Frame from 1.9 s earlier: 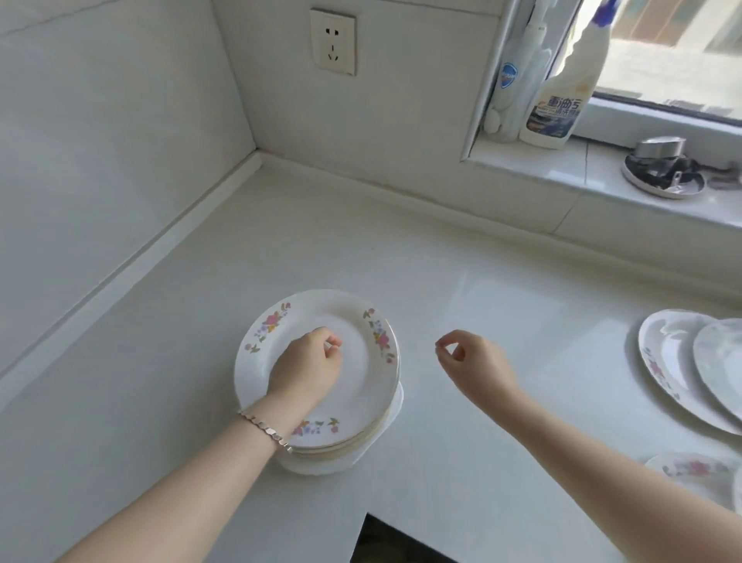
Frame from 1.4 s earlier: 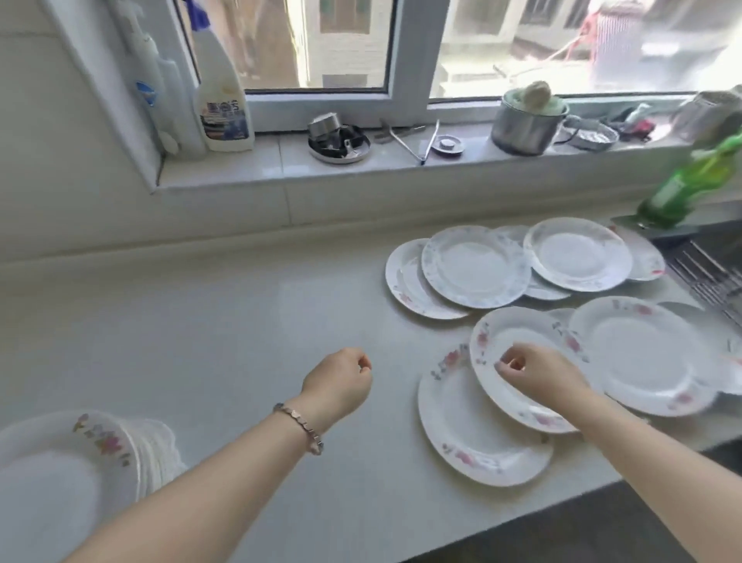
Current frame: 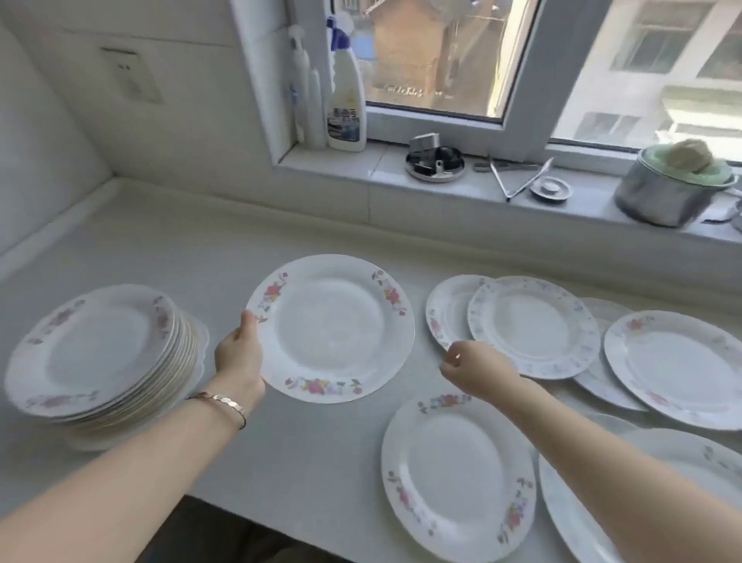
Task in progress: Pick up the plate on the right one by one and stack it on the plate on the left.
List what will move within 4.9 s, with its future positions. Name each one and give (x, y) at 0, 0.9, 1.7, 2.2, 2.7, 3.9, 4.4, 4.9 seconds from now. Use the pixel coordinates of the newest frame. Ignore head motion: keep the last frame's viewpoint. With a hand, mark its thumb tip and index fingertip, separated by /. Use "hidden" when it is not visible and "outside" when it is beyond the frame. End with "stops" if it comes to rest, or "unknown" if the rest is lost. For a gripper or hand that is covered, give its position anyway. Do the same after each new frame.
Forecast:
white plate with pink flowers: (329, 329) (108, 346) (121, 354) (110, 348) (110, 348) (110, 348) hidden hidden
white plate with pink flowers: (458, 476) (458, 476) (458, 476) (458, 476) (458, 476) (285, 345) (123, 339) (129, 346)
left hand: (249, 310)/(264, 322) (7, 341)/(21, 360) (45, 362)/(29, 362) (158, 306)/(163, 318) (366, 379)/(360, 391) (192, 331)/(205, 342) outside/(20, 352) (36, 330)/(15, 354)
right hand: (451, 363)/(450, 373) (217, 330)/(225, 333) (232, 339)/(240, 341) (274, 350)/(279, 355) (475, 411)/(475, 416) (421, 388)/(420, 395) (271, 356)/(270, 362) (249, 349)/(251, 355)

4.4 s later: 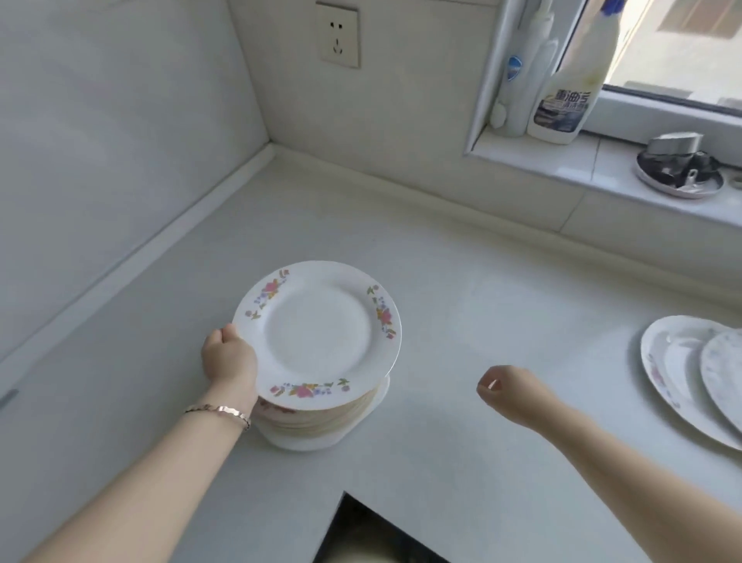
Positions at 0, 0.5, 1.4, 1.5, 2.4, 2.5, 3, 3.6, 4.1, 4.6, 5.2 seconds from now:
white plate with pink flowers: (317, 334) (315, 340) (312, 343) (312, 344) hidden hidden hidden (265, 333) (265, 333) hidden hidden
white plate with blue flowers: (725, 376) (725, 376) (725, 376) (725, 376) (725, 376) (730, 398) (711, 399) (497, 332) (338, 336) (312, 339) (295, 344)
left hand: (223, 330)/(234, 337) (252, 318)/(231, 339) (252, 333)/(242, 323) (258, 330)/(229, 313) (595, 390)/(594, 401) (601, 397)/(604, 408) (575, 387)/(572, 398) (371, 325)/(375, 331) (191, 348)/(202, 347) (196, 347)/(208, 345) (258, 317)/(268, 308)
right hand: (481, 387)/(478, 393) (450, 372)/(449, 377) (441, 383)/(441, 388) (445, 387)/(444, 393) outside outside outside (588, 371)/(578, 365) (382, 352)/(378, 351) (355, 359)/(371, 346) (398, 346)/(401, 366)

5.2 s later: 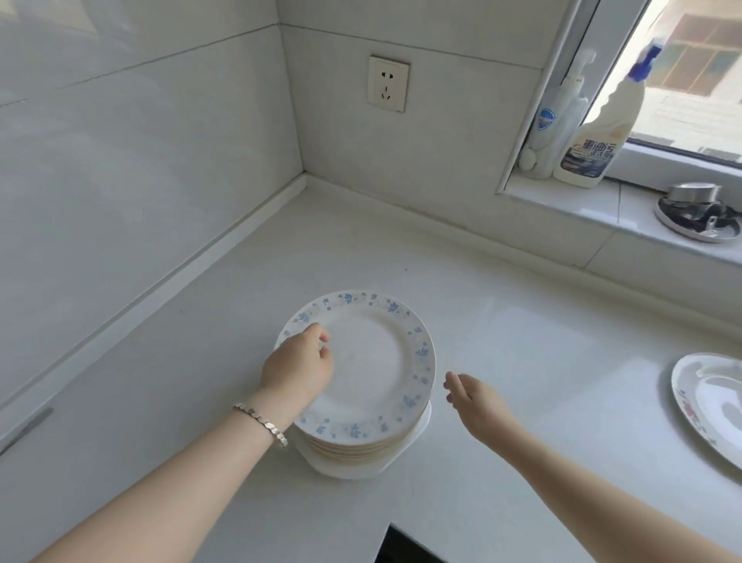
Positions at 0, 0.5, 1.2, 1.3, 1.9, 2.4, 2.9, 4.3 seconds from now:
gold-rimmed plate with pink flowers: (711, 406) (711, 406) outside outside (713, 389) (444, 333) (380, 358) (351, 364)
left hand: (318, 341)/(324, 333) (570, 386)/(570, 393) (659, 416)/(656, 425) (656, 415)/(651, 423) (577, 375)/(565, 370) (310, 341)/(309, 335) (263, 349)/(267, 347) (393, 319)/(396, 316)
right hand: (448, 374)/(447, 395) (695, 477)/(681, 478) outside outside outside (499, 348)/(500, 326) (435, 358)/(438, 353) (482, 377)/(476, 391)

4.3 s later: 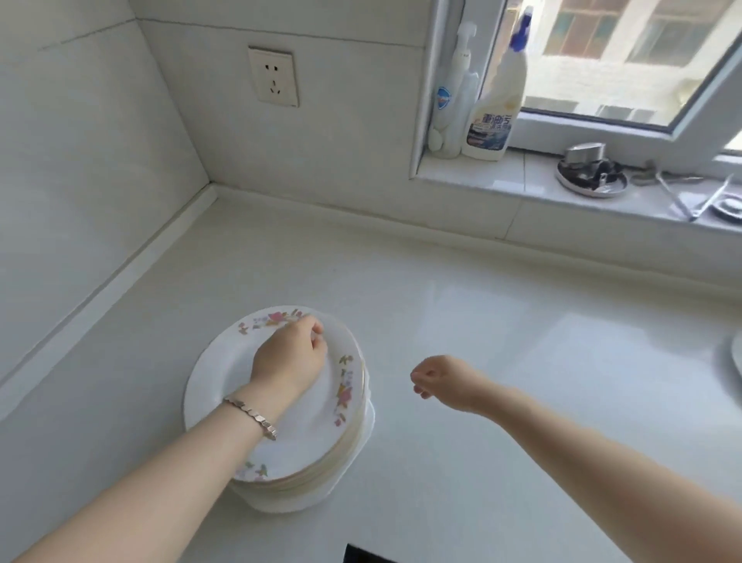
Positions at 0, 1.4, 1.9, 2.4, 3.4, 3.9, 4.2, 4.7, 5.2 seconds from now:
large white plate with pink flowers: hidden outside outside (669, 427) (272, 391) stops
left hand: (313, 332)/(318, 327) outside outside (541, 415)/(573, 421) (199, 384)/(193, 414) (225, 392)/(198, 385) (227, 395)/(186, 380) (483, 365)/(482, 371) (674, 439)/(676, 452)
right hand: (415, 372)/(414, 386) outside outside outside/(717, 420) (428, 387)/(420, 394) (427, 394)/(421, 400) (429, 393)/(425, 397) (567, 418)/(555, 421) outside

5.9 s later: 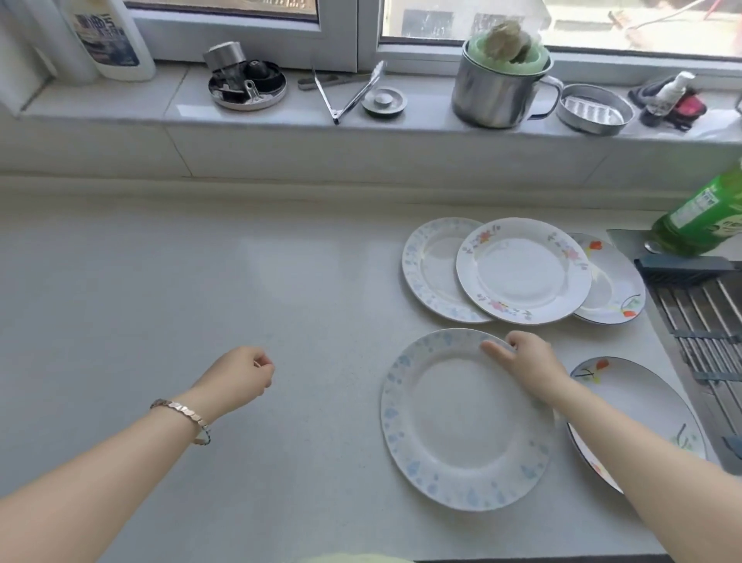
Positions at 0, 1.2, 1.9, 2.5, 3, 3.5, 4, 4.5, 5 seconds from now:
large white plate with blue pattern: (467, 419) outside outside outside stops
gold-rimmed plate with pink flowers: (523, 270) (523, 270) (523, 270) (523, 270) (523, 270) (523, 270) (519, 275) (509, 260) (295, 239)
left hand: (264, 366)/(272, 376) outside outside outside (71, 343)/(87, 350) (379, 322)/(389, 324) (476, 281)/(477, 282) (463, 263)/(471, 262) (222, 274)/(230, 268)
right hand: (483, 339)/(518, 355) outside outside outside (183, 365)/(204, 361) (485, 359)/(482, 365) (525, 339)/(523, 345) (518, 348)/(508, 352) (387, 321)/(386, 327)

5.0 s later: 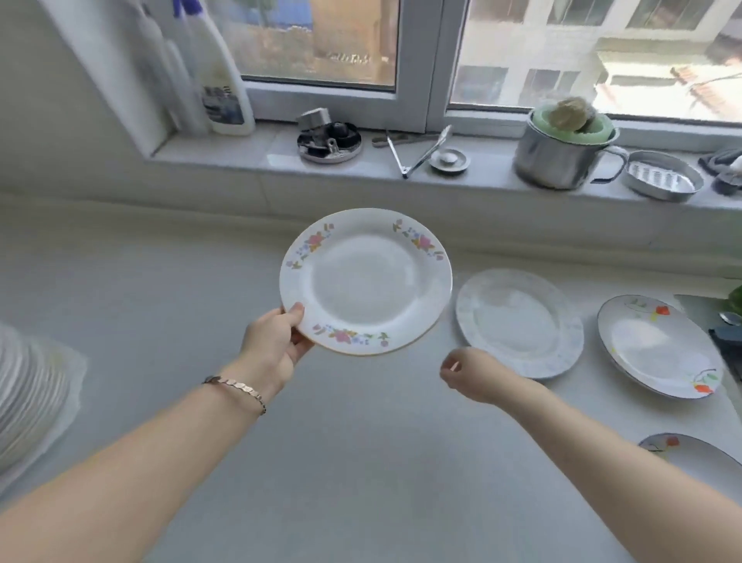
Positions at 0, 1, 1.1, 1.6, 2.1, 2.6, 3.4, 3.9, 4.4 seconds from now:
gold-rimmed plate with pink flowers: (365, 281) outside outside outside outside outside hidden hidden hidden
white plate with pale blue pattern: (518, 323) (518, 323) (518, 323) (518, 323) (518, 323) (518, 323) (518, 323) (523, 319) (497, 314)
left hand: (301, 307)/(307, 302) outside outside outside outside outside (380, 367)/(386, 373) (481, 344)/(477, 342) (440, 337)/(448, 332)
right hand: (442, 367)/(440, 372) (81, 361)/(61, 373) (79, 361)/(62, 373) (87, 366)/(78, 376) (98, 376)/(94, 384) (128, 375)/(116, 384) (465, 406)/(460, 409) (576, 395)/(567, 400) (563, 386)/(558, 390)

